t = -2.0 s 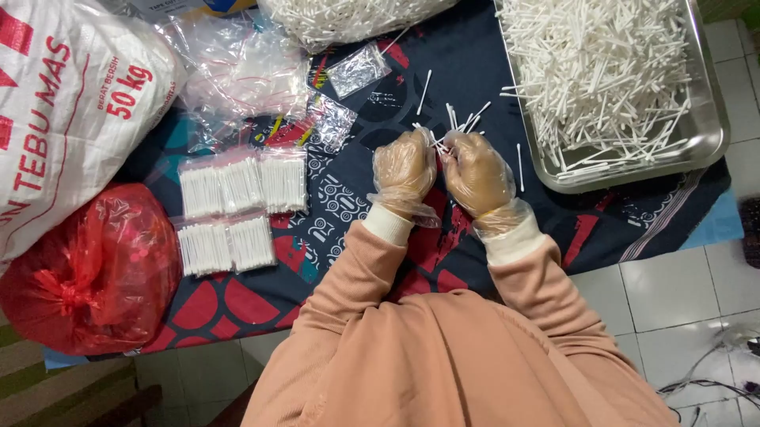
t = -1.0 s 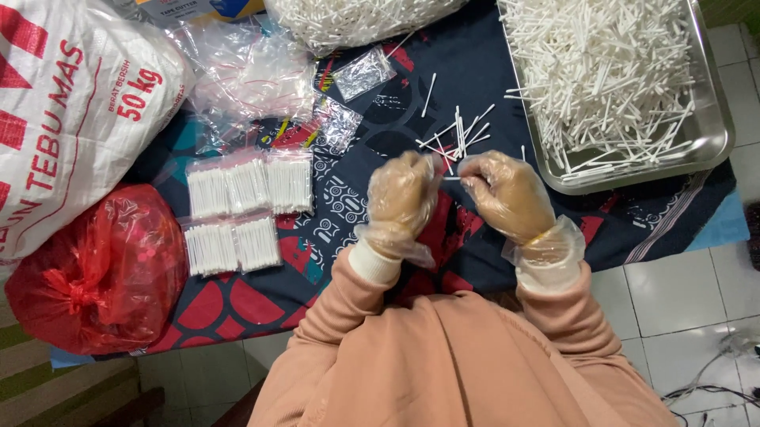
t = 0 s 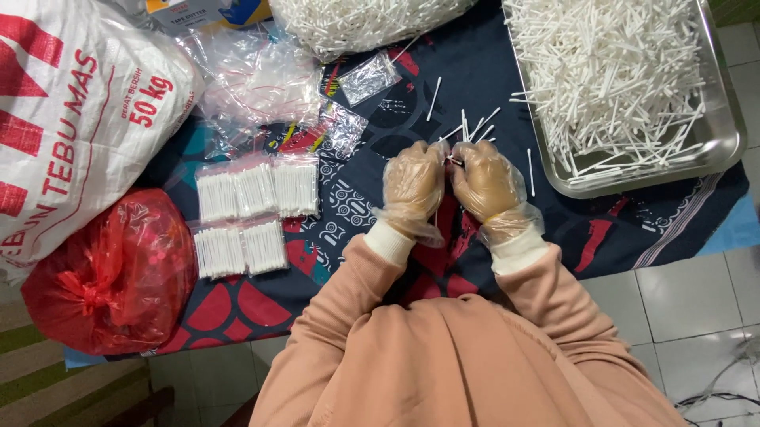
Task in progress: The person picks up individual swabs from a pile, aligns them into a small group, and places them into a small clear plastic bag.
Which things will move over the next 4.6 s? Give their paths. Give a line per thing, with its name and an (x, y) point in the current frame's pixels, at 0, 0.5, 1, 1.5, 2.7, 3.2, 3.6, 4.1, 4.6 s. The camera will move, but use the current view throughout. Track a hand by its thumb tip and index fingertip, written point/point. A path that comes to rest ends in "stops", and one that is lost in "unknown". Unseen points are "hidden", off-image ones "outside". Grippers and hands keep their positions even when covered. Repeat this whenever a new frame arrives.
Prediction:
white cotton swab: (454, 160) (454, 159) (454, 186) (447, 224) stops
white cotton swab: hidden hidden (441, 140) (441, 140) (436, 174) (425, 208) (433, 223) hidden hidden
white cotton swab: hidden hidden (451, 154) (451, 154) (451, 154) (451, 154) (451, 154) (452, 170) (449, 194)
left hand: (440, 164)/(439, 161) (443, 159)/(438, 162) (458, 183)/(453, 207) (447, 199)/(429, 208) (433, 176)/(430, 181) (428, 217)/(416, 224) (430, 205)/(411, 216) (439, 164)/(436, 157) (451, 206)/(437, 208)
right hand: (457, 173)/(456, 162) (462, 167)/(465, 166) (455, 176)/(456, 174) (451, 187)/(446, 187) (438, 191)/(429, 188) (447, 207)/(442, 203) (457, 179)/(463, 168) (458, 176)/(461, 176) (452, 181)/(453, 182)

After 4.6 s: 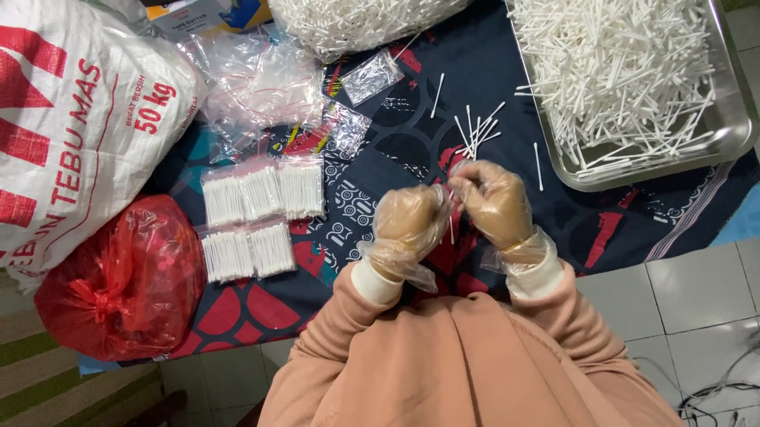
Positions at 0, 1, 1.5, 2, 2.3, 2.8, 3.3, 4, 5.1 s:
white cotton swab: hidden (472, 139) (471, 147) (446, 161) (451, 196) hidden hidden hidden hidden
white cotton swab: hidden hidden hidden hidden hidden hidden (464, 150) (457, 181) hidden
white cotton swab: hidden hidden hidden (455, 138) (455, 138) (455, 138) (455, 138) hidden (458, 121)
left hand: (454, 205)/(440, 208) (467, 152)/(466, 148) (474, 153)/(468, 146) (435, 161)/(433, 160) (450, 210)/(445, 210) (456, 185)/(444, 181) (456, 153)/(442, 152) (449, 195)/(445, 200) (465, 135)/(454, 138)
right hand: (454, 180)/(456, 180) (478, 146)/(483, 151) (480, 156)/(474, 157) (470, 169)/(478, 156) (456, 178)/(459, 170) (468, 176)/(466, 170) (463, 160)/(474, 163) (464, 166)/(465, 169) (468, 139)/(476, 143)

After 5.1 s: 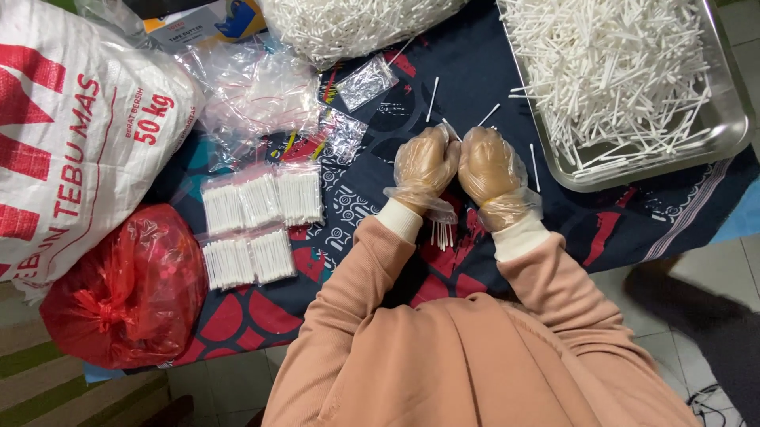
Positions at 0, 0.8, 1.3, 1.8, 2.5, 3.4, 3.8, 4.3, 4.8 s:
white cotton swab: (452, 130) (435, 208) hidden hidden hidden hidden hidden hidden hidden
white cotton swab: hidden (470, 151) (470, 151) (468, 148) (447, 161) (440, 196) (475, 189) (535, 169) (535, 173)
white cotton swab: hidden hidden hidden hidden (484, 154) (484, 154) (484, 154) (491, 150) (501, 160)
left hand: (459, 145)/(449, 147) (437, 216)/(431, 225) (430, 226)/(415, 230) (455, 169)/(447, 159) (425, 172)/(420, 175) (441, 199)/(439, 196) (460, 189)/(456, 186) (481, 178)/(468, 170) (478, 179)/(466, 180)
right hand: (463, 148)/(471, 152) (444, 231)/(443, 234) (445, 222)/(455, 227) (486, 160)/(486, 138) (485, 169)/(479, 141) (463, 192)/(473, 189) (485, 211)/(486, 212) (522, 201)/(528, 203) (515, 199)/(519, 182)

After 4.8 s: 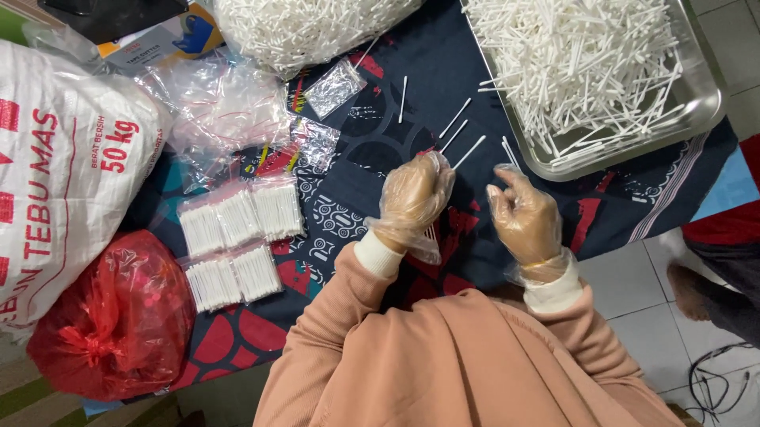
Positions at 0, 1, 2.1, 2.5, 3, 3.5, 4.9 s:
white cotton swab: (469, 153) (408, 150) (428, 159) (449, 166) (420, 223) hidden hidden
white cotton swab: (454, 136) (454, 136) (454, 136) (454, 136) (454, 136) (454, 136) (418, 201)
left hand: (452, 173)/(441, 174) (411, 161)/(402, 163) (429, 189)/(445, 185) (451, 185)/(464, 182) (423, 226)/(413, 232) (419, 194)/(406, 197) (411, 207)/(410, 198)
right hand: (491, 189)/(493, 172) (444, 187)/(442, 174) (442, 194)/(440, 193) (451, 195)/(454, 200) (433, 220)/(427, 216) (454, 164)/(448, 149) (423, 204)/(429, 198)

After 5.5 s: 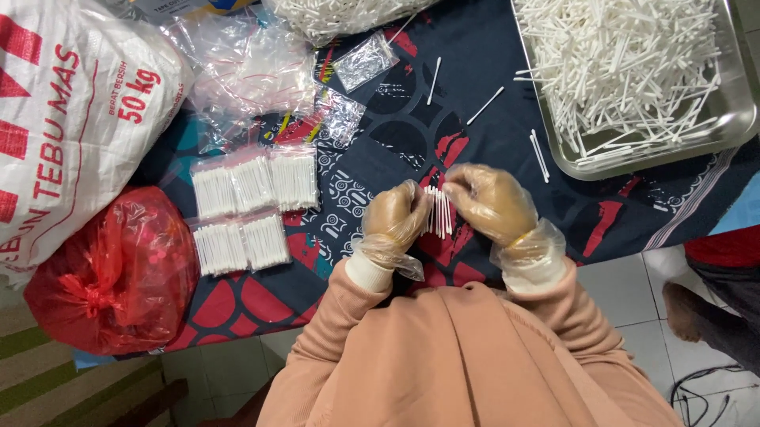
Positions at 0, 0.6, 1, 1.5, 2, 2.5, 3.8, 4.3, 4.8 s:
white cotton swab: (484, 106) (493, 99) (481, 125) (466, 163) (434, 196) hidden hidden hidden hidden
white cotton swab: (433, 81) (433, 81) (433, 81) (433, 81) (433, 81) (433, 81) (443, 139) (440, 195) (456, 199)
left hand: (429, 199)/(418, 209) (476, 120)/(469, 110) (469, 135)/(456, 135) (446, 180)/(448, 190) (438, 211)/(429, 220) (432, 152)/(424, 152) (449, 150)/(435, 169) (436, 205)/(431, 203) (420, 210)/(416, 201)
right hand: (451, 193)/(446, 186) (487, 129)/(481, 103) (483, 138)/(487, 105) (463, 158)/(476, 138) (434, 188)/(433, 181) (449, 131)/(447, 117) (441, 136)/(446, 116) (460, 191)/(472, 182) (465, 215)/(464, 212)

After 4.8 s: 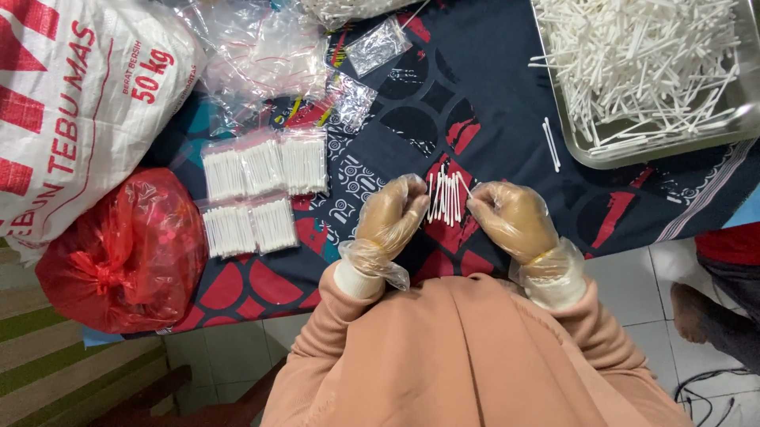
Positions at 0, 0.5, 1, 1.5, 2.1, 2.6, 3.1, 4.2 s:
small aligned bundle of cotton swabs: (448, 197) (449, 202) (449, 180) (453, 178) (458, 175) stops
handful of loose cotton swabs: hidden hidden hidden hidden (649, 130) (611, 133) (605, 129) (604, 138)
left hand: (429, 200)/(424, 192) (445, 233)/(431, 194) (449, 200)/(434, 174) (509, 173)/(499, 149) (601, 140)/(599, 140) (585, 137)/(583, 139) (593, 133)/(591, 144) (583, 155)/(585, 159)
right hand: (473, 207)/(473, 204) (450, 240)/(470, 186) (454, 210)/(460, 176) (549, 161)/(560, 150) (680, 123)/(723, 72) (610, 146)/(616, 127) (607, 138)/(600, 122) (607, 161)/(602, 148)

